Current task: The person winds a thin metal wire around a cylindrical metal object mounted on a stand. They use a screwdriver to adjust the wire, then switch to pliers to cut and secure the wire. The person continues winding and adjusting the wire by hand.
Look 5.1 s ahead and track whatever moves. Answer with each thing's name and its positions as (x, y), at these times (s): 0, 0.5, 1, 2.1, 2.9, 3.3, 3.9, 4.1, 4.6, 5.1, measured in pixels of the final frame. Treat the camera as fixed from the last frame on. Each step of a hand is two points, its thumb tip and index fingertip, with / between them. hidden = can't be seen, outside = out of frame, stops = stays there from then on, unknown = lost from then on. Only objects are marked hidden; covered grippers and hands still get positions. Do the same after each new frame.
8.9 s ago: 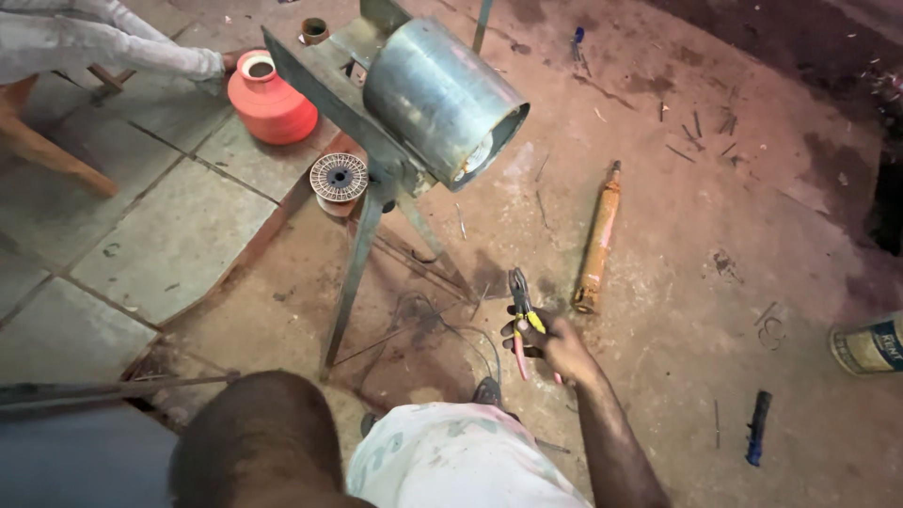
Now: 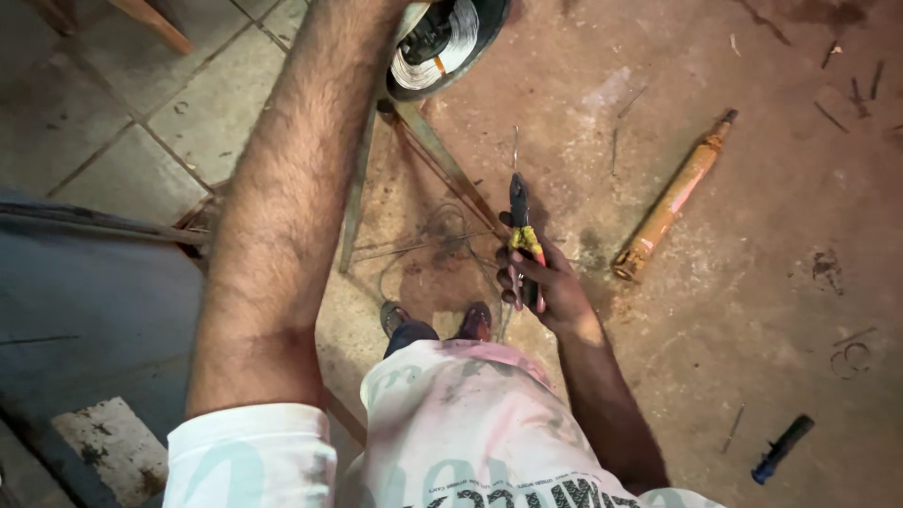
pliers with yellow and pink handles: (523, 237) (489, 198) (477, 156) (493, 161) (520, 168) (511, 185) (477, 146) (485, 139) (481, 141) (485, 123)
right hand: (514, 258)/(504, 225) (484, 226)/(476, 197) (481, 183)/(469, 176) (479, 167)/(470, 137) (506, 166)/(496, 141) (497, 195)/(484, 180) (472, 165)/(471, 174) (480, 159)/(484, 168) (476, 148)/(484, 136) (472, 123)/(480, 108)

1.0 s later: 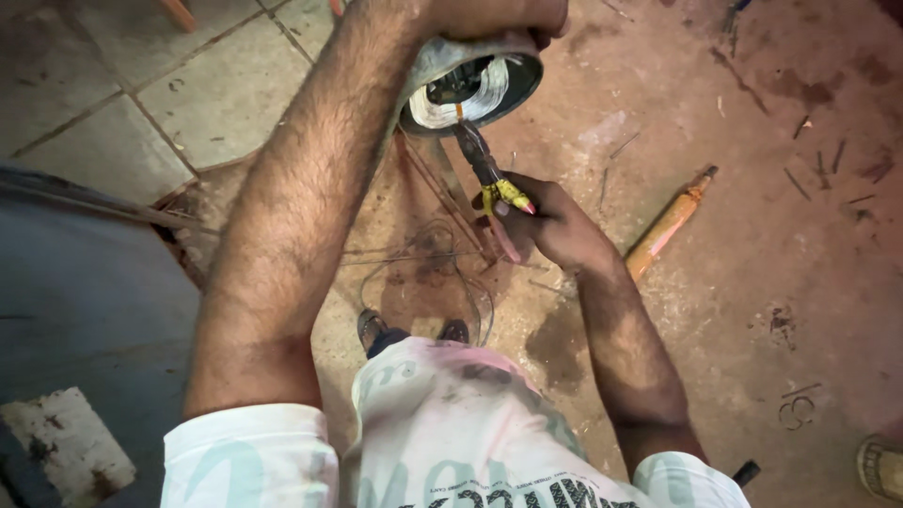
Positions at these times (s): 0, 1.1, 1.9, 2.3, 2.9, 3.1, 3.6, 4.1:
pliers with yellow and pink handles: (495, 186) (508, 192) (535, 203) (523, 218) (494, 176) (503, 170) (496, 170) (502, 153)
right hand: (497, 213)/(484, 204) (493, 196)/(488, 166) (522, 200)/(514, 175) (508, 226)/(496, 209) (488, 194)/(483, 201) (496, 190)/(497, 198) (490, 176)/(498, 165) (489, 152)/(499, 139)

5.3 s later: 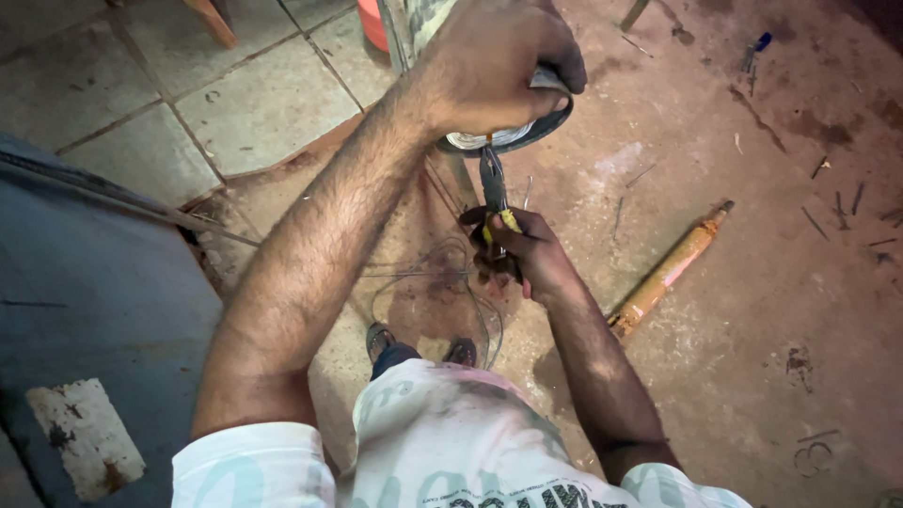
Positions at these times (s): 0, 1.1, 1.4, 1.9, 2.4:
pliers with yellow and pink handles: (499, 216) (493, 228) (495, 255) (508, 251) (511, 228)
right hand: (492, 218)/(471, 223) (483, 233)/(474, 226) (489, 265)/(478, 253) (507, 264)/(495, 240) (517, 246)/(493, 225)

